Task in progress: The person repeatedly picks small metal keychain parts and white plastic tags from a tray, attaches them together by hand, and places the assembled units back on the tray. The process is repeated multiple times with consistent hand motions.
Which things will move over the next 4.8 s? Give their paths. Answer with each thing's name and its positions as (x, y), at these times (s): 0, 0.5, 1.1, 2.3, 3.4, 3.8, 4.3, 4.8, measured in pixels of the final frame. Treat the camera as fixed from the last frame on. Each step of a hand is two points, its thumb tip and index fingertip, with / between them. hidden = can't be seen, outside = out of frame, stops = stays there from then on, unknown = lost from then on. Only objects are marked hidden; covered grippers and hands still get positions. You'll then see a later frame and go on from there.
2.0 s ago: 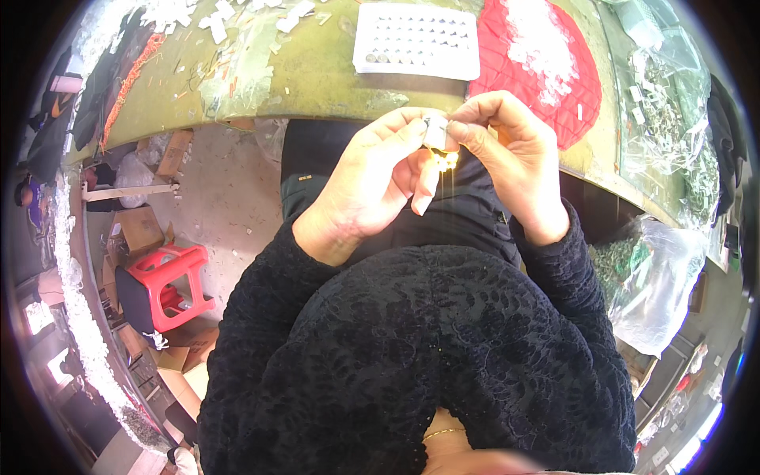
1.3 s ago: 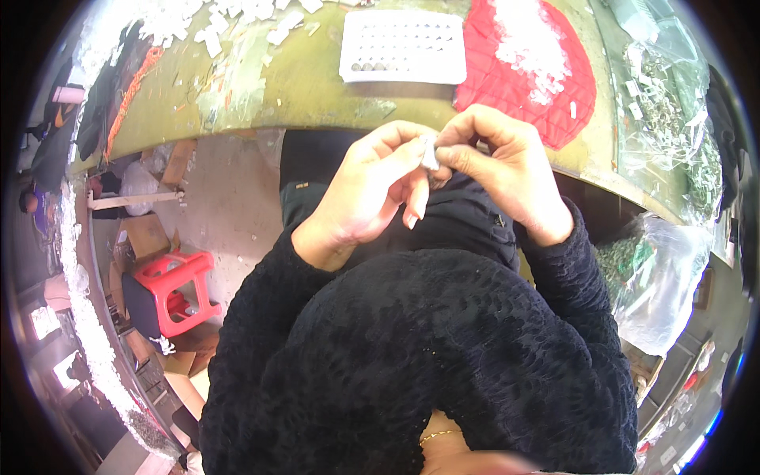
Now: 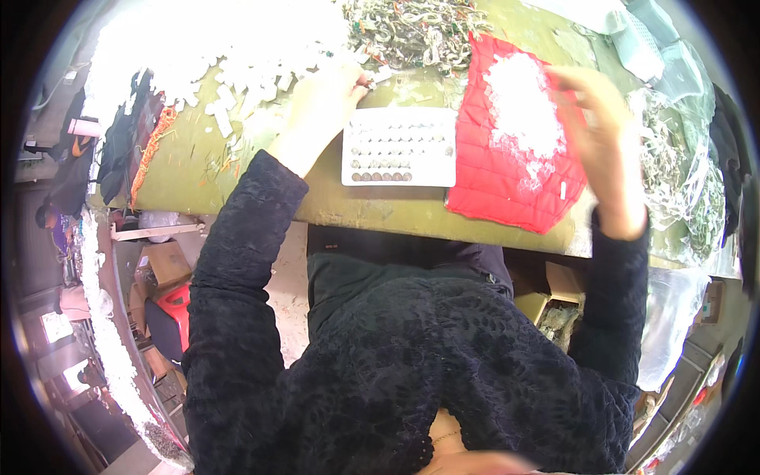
white hinged battery case: hidden hidden hidden (367, 108) (363, 111) (366, 120) (282, 188) (311, 192)
coiled string light wire: hidden (451, 19) (464, 38) (392, 113) (398, 118) (394, 128) (328, 220) (342, 230)
left hand: (360, 88)/(363, 76) (240, 114)/(237, 103) (328, 74)/(329, 67) (383, 117)/(388, 106) (379, 117)/(380, 95) (372, 128)/(382, 110) (277, 194)/(305, 170) (305, 202)/(330, 176)
right hand: (567, 104)/(558, 82) (463, 29)/(457, 23) (462, 44)/(462, 29) (405, 109)/(398, 111) (405, 128)/(412, 115) (401, 128)/(400, 124) (424, 162)/(418, 147) (400, 163)/(395, 153)

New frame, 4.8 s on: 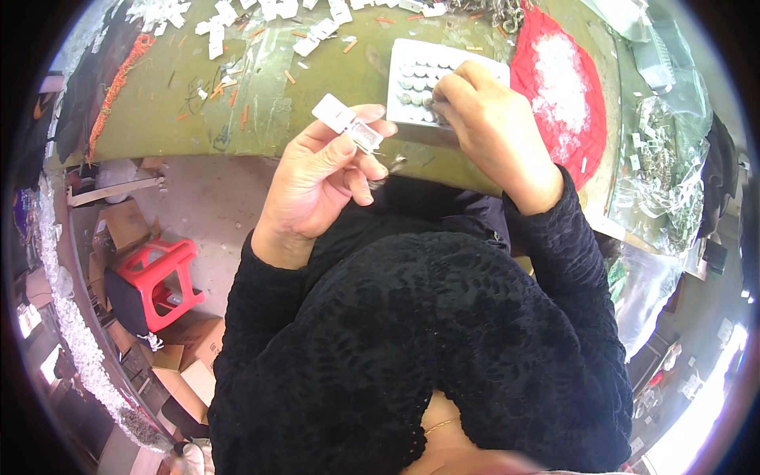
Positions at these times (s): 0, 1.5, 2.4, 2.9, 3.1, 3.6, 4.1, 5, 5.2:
white hinged battery case: (348, 123) (399, 157) (384, 146) (398, 169) (400, 169) (387, 181) (400, 173) (457, 173) (461, 174)
coiled string light wire: (385, 173) hidden hidden hidden hidden hidden (413, 202) (472, 194) (474, 196)
left hand: (343, 134)/(372, 108) (392, 178)/(405, 163) (373, 159)/(392, 148) (388, 184)/(402, 167) (392, 186)/(404, 173) (382, 176)/(395, 169) (398, 180)/(402, 152) (448, 168)/(467, 160) (454, 168)/(472, 163)
right hand: (447, 107)/(446, 95) (407, 181)/(419, 166) (413, 135)/(417, 122) (404, 176)/(404, 150) (404, 176)/(389, 143) (412, 199)/(390, 179) (423, 203)/(415, 174) (573, 147)/(575, 139) (574, 146)/(576, 142)

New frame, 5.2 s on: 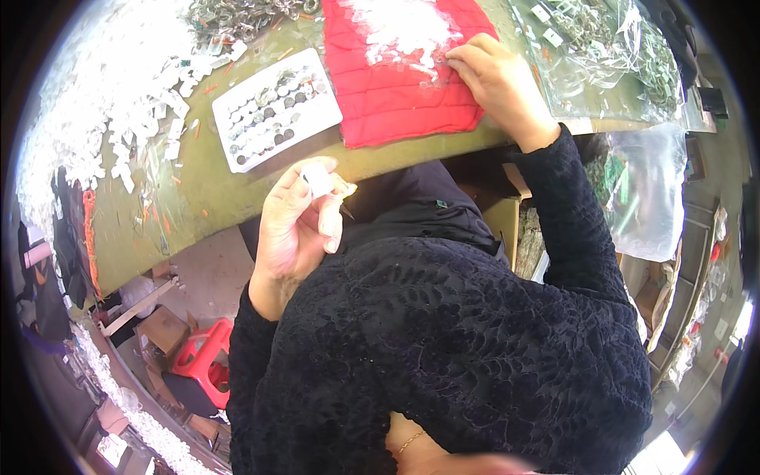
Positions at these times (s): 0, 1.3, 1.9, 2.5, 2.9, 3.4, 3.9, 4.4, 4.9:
white hinged battery case: (317, 179) (326, 196) (341, 202) (576, 6) hidden hidden hidden hidden hidden
coiled string light wire: (344, 190) (338, 222) hidden hidden hidden hidden hidden hidden hidden
coiled string light wire: hidden hidden hidden hidden hidden hidden (271, 187) (281, 208) (284, 165)
left hand: (300, 182)/(330, 160) (305, 188)/(329, 183) (334, 193)/(345, 191) (315, 96)/(294, 79) (274, 94)/(267, 72) (258, 175)/(245, 162) (255, 182)/(262, 158) (274, 192)/(279, 185) (224, 155)/(223, 148)
right hand: (456, 65)/(456, 59) (345, 184)/(340, 180) (361, 204)/(369, 201) (558, 17)/outside (404, 67)/(379, 6) (288, 187)/(249, 149) (278, 180)/(254, 173) (295, 191)/(267, 191) (311, 172)/(294, 165)

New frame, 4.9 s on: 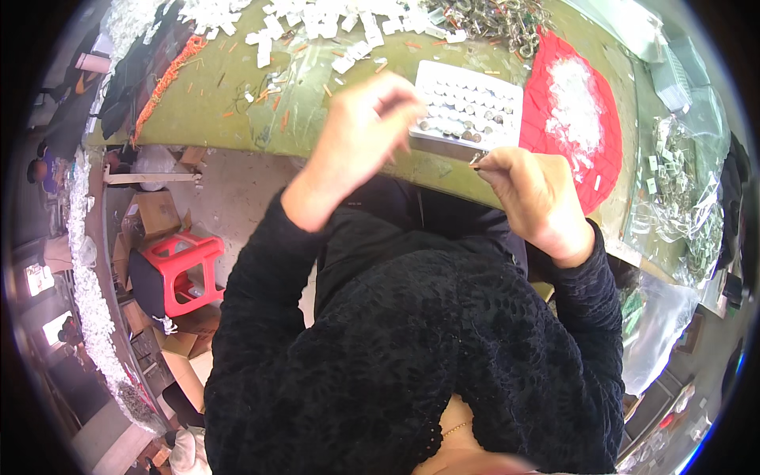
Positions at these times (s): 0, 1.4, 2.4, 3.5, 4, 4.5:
coiled string light wire: (477, 160) (464, 140) (461, 156) (455, 155) (453, 161) (459, 171)
white hinged battery case: hidden (438, 132) (444, 139) (434, 139) (431, 148) (437, 151)
left hand: (417, 110)/(416, 103) (443, 143)/(453, 125) (453, 165)/(451, 134) (450, 166)/(441, 139) (449, 172)/(445, 133) (452, 182)/(453, 142)
right hand: (490, 180)/(491, 168) (482, 143)/(465, 136) (475, 157)/(463, 145) (474, 158)/(453, 143) (468, 162)/(457, 154) (470, 172)/(459, 170)

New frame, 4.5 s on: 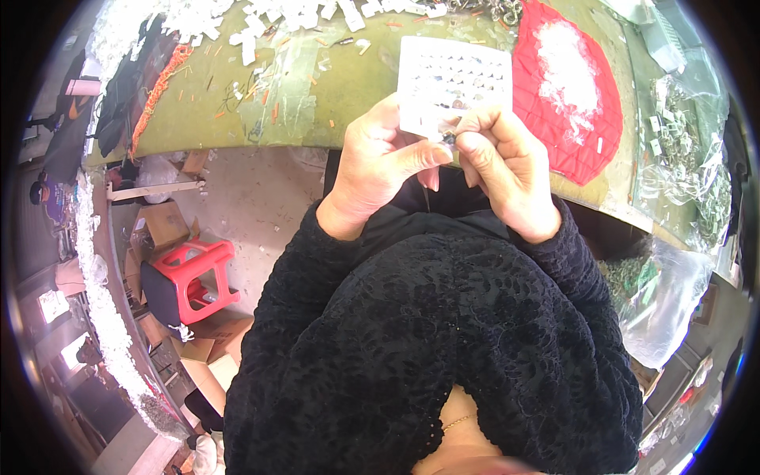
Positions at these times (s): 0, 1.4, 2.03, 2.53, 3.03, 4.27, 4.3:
coiled string light wire: (450, 139) (442, 120) (438, 129) (436, 129) (434, 128) (435, 149) (435, 149)
white hinged battery case: (425, 121) (408, 111) (407, 110) (409, 113) (407, 116) (420, 132) (422, 132)
left hand: (444, 150)/(441, 110) (402, 111)/(426, 105) (416, 118)/(427, 102) (410, 121)/(425, 108) (415, 119)/(422, 108) (430, 157)/(440, 126) (431, 157)/(441, 127)
right hand: (462, 138)/(451, 137) (454, 129)/(447, 128) (449, 135)/(452, 128) (446, 131)/(445, 133) (442, 138)/(444, 138) (439, 151)/(442, 115) (439, 151)/(442, 115)

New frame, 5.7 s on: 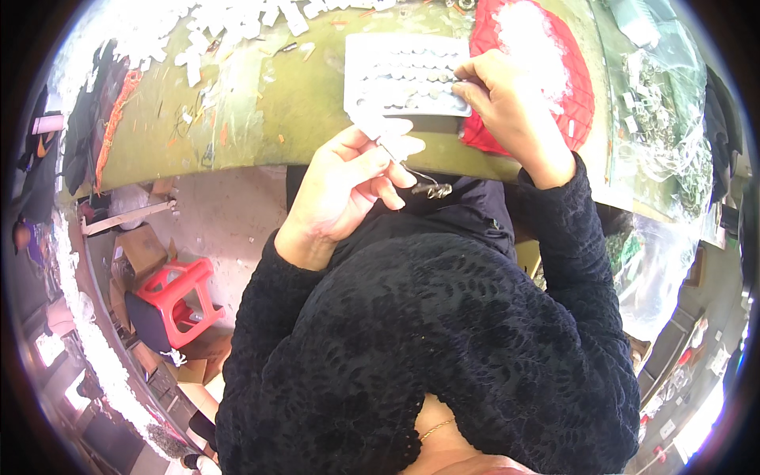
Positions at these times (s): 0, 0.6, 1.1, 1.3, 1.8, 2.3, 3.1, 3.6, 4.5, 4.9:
coiled string light wire: (433, 189) (419, 202) (423, 230) (423, 230) (425, 195) (419, 193) (424, 214) (425, 210) (432, 200) (447, 177)
white hinged battery case: (378, 131) (390, 137) (414, 175) (412, 167) (393, 141) (398, 153) (413, 180) (406, 186) (414, 157) (415, 155)
left hand: (380, 146)/(399, 124) (382, 152)/(393, 139) (409, 193)/(419, 172) (404, 184)/(419, 163) (382, 154)/(399, 142) (384, 160)/(400, 153) (411, 193)/(420, 184) (389, 171)/(403, 166) (404, 157)/(423, 139) (396, 153)/(422, 134)
right hand: (460, 86)/(462, 72) (410, 165)/(406, 145) (418, 189)/(430, 182) (428, 167)/(434, 161) (446, 103)/(450, 94) (417, 161)/(415, 148) (416, 188)/(413, 153) (422, 187)/(413, 167) (441, 192)/(437, 156) (536, 132)/(543, 125)

